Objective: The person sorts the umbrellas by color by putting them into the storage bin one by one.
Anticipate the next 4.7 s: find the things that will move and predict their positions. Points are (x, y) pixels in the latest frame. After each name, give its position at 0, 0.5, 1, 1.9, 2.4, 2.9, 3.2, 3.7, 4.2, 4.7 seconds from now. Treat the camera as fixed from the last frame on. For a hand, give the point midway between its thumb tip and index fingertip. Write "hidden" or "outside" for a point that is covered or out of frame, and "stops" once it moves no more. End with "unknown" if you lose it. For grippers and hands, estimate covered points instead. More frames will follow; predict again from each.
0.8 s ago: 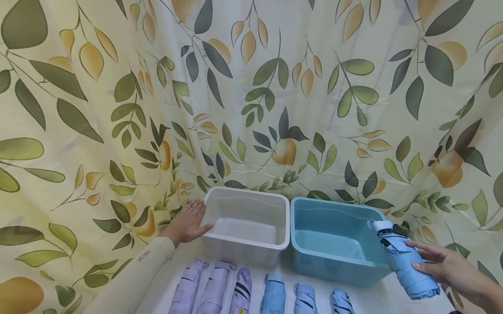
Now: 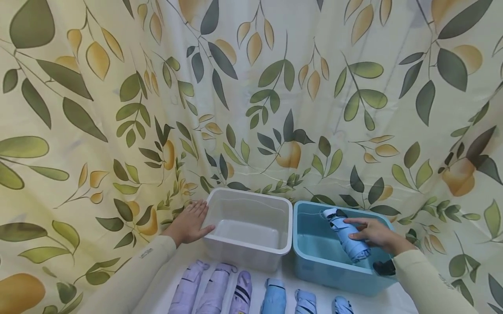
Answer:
blue folded umbrella with black trim: (347, 235) (337, 240) (322, 244) (312, 246) (310, 244) stops
right hand: (355, 229) (344, 234) (330, 241) (326, 249) (323, 244) (310, 241) (311, 243) (315, 241) (340, 236) (358, 242)

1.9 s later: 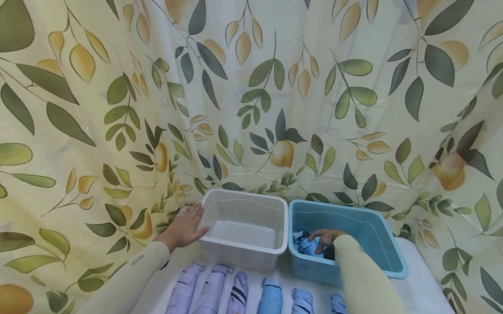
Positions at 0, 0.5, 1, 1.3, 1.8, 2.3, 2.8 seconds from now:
right hand: (321, 247) (319, 242) (306, 240) (307, 242) (311, 239) (335, 233) (352, 239)

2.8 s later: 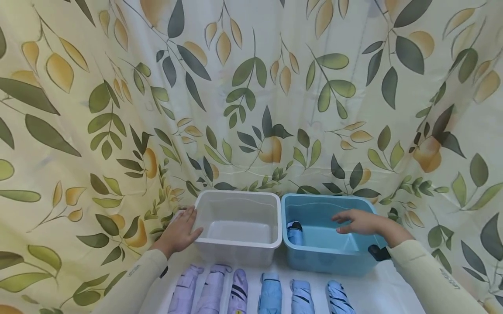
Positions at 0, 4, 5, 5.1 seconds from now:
blue folded umbrella with dark stripes: (339, 299) (367, 291) (367, 223) (363, 219)
right hand: (342, 227) (380, 302) (370, 220) (366, 216)

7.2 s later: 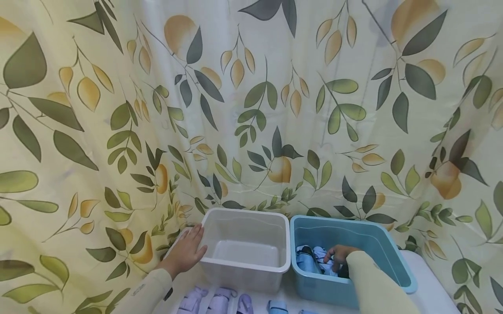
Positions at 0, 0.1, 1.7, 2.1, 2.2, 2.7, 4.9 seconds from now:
right hand: (338, 265) (337, 265) (331, 249) (340, 243) (347, 247) (367, 268) unknown

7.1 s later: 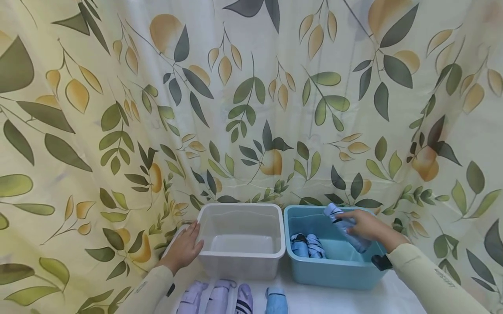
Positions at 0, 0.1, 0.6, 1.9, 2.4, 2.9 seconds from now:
pale blue folded umbrella: (348, 228) (346, 229) (346, 239) (333, 248) stops
right hand: (351, 225) (349, 226) (349, 236) (342, 249) (337, 248) (338, 235)

